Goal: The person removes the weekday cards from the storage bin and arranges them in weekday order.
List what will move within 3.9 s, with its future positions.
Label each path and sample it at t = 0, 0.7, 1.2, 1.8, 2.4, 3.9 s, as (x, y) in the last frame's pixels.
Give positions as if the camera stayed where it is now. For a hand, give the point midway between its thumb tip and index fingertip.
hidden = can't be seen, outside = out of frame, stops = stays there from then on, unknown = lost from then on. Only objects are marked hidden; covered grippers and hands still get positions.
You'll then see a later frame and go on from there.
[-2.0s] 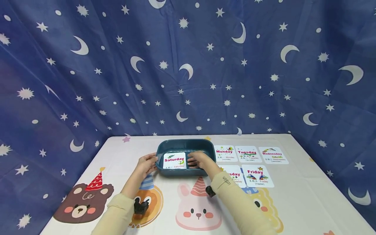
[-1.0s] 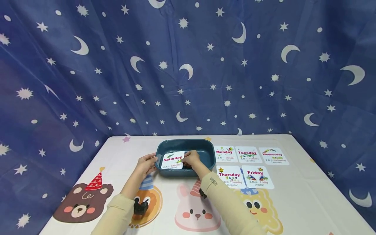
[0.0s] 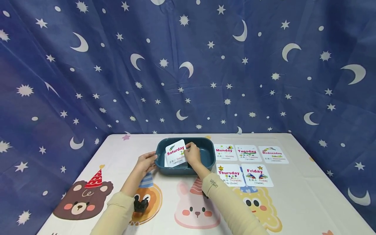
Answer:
Saturday card: (175, 153) (181, 145) (180, 146) (189, 148) (211, 157) (276, 165)
right hand: (185, 149) (189, 145) (190, 144) (201, 146) (222, 153) (288, 164)

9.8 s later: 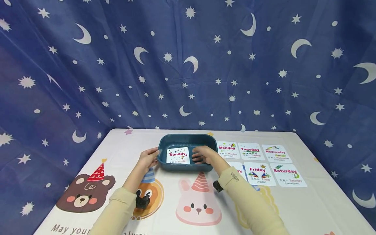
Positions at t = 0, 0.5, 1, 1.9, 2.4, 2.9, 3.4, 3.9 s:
Sunday card: (178, 155) (174, 155) (174, 153) (177, 149) (183, 147) (192, 152) (208, 166) (223, 177)
right hand: (193, 151) (187, 151) (182, 151) (185, 148) (193, 146) (202, 152) (218, 164) (232, 176)

